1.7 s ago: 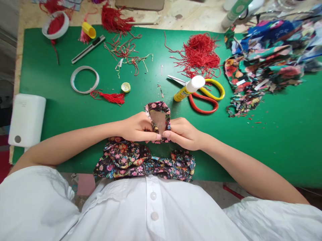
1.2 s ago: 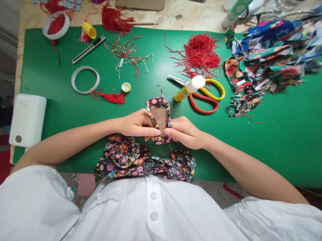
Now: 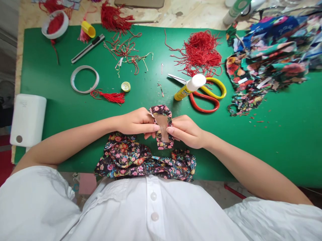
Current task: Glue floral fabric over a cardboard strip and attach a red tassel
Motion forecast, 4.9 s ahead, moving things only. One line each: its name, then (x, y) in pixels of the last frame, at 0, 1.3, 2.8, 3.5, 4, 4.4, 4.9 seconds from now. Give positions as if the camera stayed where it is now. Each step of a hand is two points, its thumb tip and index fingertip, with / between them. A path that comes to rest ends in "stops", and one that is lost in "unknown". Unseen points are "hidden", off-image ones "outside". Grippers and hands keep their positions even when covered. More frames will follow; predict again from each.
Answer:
left hand: (164, 131)/(152, 139) (165, 139)/(151, 138) (163, 123)/(149, 133) (165, 128)/(146, 134) (166, 137)/(144, 133) (164, 129)/(145, 135) (165, 125)/(147, 133)

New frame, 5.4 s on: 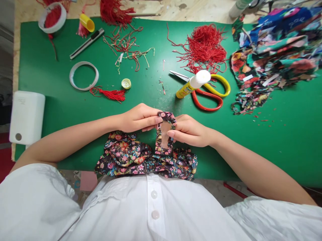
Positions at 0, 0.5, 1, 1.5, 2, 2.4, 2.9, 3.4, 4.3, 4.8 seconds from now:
floral fabric-covered cardboard strip: (166, 133) (156, 120) (155, 111) (157, 101) (158, 108) (157, 102) (159, 106) (159, 103) (157, 102) (150, 101)
yellow glue stick: (193, 84) (193, 84) (204, 89) (178, 115) (177, 118) (177, 119) (177, 117) (174, 115) (171, 116) (197, 90)
left hand: (165, 120)/(153, 129) (166, 108)/(165, 118) (158, 99)/(179, 105) (148, 105)/(170, 86) (152, 112)/(174, 94) (148, 124)/(172, 96) (158, 131)/(176, 94) (162, 128)/(174, 90) (158, 118)/(171, 85) (144, 81)/(171, 82)
right hand: (168, 134)/(167, 143) (180, 110)/(188, 113) (184, 98)/(186, 88) (170, 120)/(179, 110) (173, 121)/(176, 113) (174, 121)/(175, 116) (170, 121)/(174, 114) (169, 118)/(173, 117) (167, 119)/(171, 114) (198, 99)/(186, 96)

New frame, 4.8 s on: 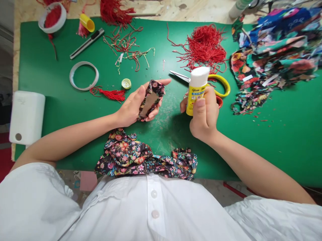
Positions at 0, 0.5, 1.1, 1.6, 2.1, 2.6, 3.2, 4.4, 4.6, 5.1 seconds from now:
floral fabric-covered cardboard strip: (150, 101) (152, 108) (155, 119) (153, 133) (150, 137) (153, 134) (153, 134) (158, 125) (159, 125) (161, 121)
yellow glue stick: (197, 90) (190, 91) stops
left hand: (144, 82)/(171, 82) (158, 92)/(173, 98) (164, 107)/(166, 121) (167, 117)/(151, 125) (169, 123)/(148, 127) (167, 115)/(149, 123) (168, 112)/(151, 120) (166, 121)/(151, 127) stops
right hand: (198, 99)/(186, 96) (181, 99)/(180, 89) (175, 117)/(176, 116) (167, 124)/(172, 131) (164, 129)/(170, 135) (166, 124)/(173, 132) (164, 123)/(172, 131) (170, 116)/(175, 127) (170, 117)/(175, 128) (172, 114)/(178, 126)

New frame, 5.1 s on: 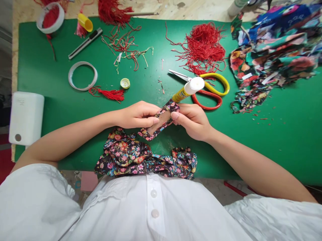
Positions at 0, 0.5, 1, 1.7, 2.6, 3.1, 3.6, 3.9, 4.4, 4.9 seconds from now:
floral fabric-covered cardboard strip: (159, 120) (164, 119) (163, 99) (162, 97) (159, 82) (162, 89) (164, 92) (165, 92) (166, 92) (167, 95)
yellow glue stick: (188, 90) (188, 90) (188, 90) (188, 90) (188, 90) (189, 97) (187, 103) (186, 106) (188, 99) (185, 107)
left hand: (164, 122)/(150, 129) (162, 129)/(141, 131) (166, 120)/(151, 128) (162, 124)/(155, 127) (166, 108)/(168, 107) (165, 116)/(160, 113) (162, 120)/(161, 115) stops
right hand: (171, 113)/(177, 126) (178, 109)/(179, 124) (165, 121)/(164, 130) (163, 125)/(165, 131) (176, 98)/(179, 87) (189, 96)/(181, 89) unknown

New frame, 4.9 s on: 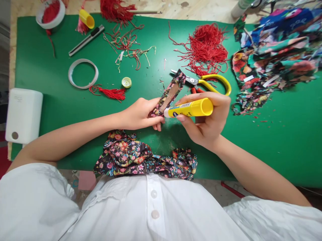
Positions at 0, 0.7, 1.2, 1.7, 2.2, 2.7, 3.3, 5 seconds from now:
floral fabric-covered cardboard strip: (170, 95) (166, 96) (166, 96) (167, 93) (168, 90) (170, 89) (169, 86) (170, 85)
yellow glue stick: (189, 108) (180, 119) (178, 121) (185, 118) (219, 95) (212, 87) (221, 81) (258, 58)
left hand: (165, 121)/(164, 116) (164, 121)/(163, 115) (164, 120)/(162, 115) (167, 119)/(162, 112) (167, 115)/(161, 110) (169, 112)/(159, 110) (165, 110)/(159, 109) (165, 110)/(161, 108)
right hand: (175, 119)/(190, 97) (172, 123)/(173, 116) (172, 123)/(168, 122) (171, 123)/(182, 115) (221, 92)/(231, 87) (225, 86)/(220, 89) (198, 93)/(222, 75) (230, 65)/(265, 48)

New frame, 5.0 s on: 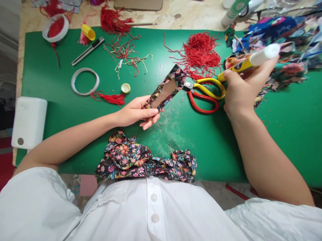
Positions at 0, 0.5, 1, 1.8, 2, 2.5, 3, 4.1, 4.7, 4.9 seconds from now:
floral fabric-covered cardboard strip: (166, 90) (168, 96) (170, 109) (168, 111) (169, 111) (170, 112) (167, 114) (164, 115) (161, 120) (161, 121)
left hand: (162, 113)/(158, 111) (163, 114)/(156, 116) (163, 125)/(161, 122) (166, 128)/(159, 123) (166, 122)/(160, 117) (165, 110)/(160, 116) (164, 108)/(157, 116) (160, 104)/(156, 118) (100, 83)/(99, 81) (96, 86)/(94, 86)
right hand: (223, 70)/(253, 54) (222, 87)/(240, 80) (184, 108)/(181, 118) (184, 101)/(187, 116) (187, 102)/(187, 117) (180, 102)/(184, 115) (181, 102)/(184, 115) (165, 123)/(164, 109) (166, 124)/(162, 114) (172, 116)/(169, 108)

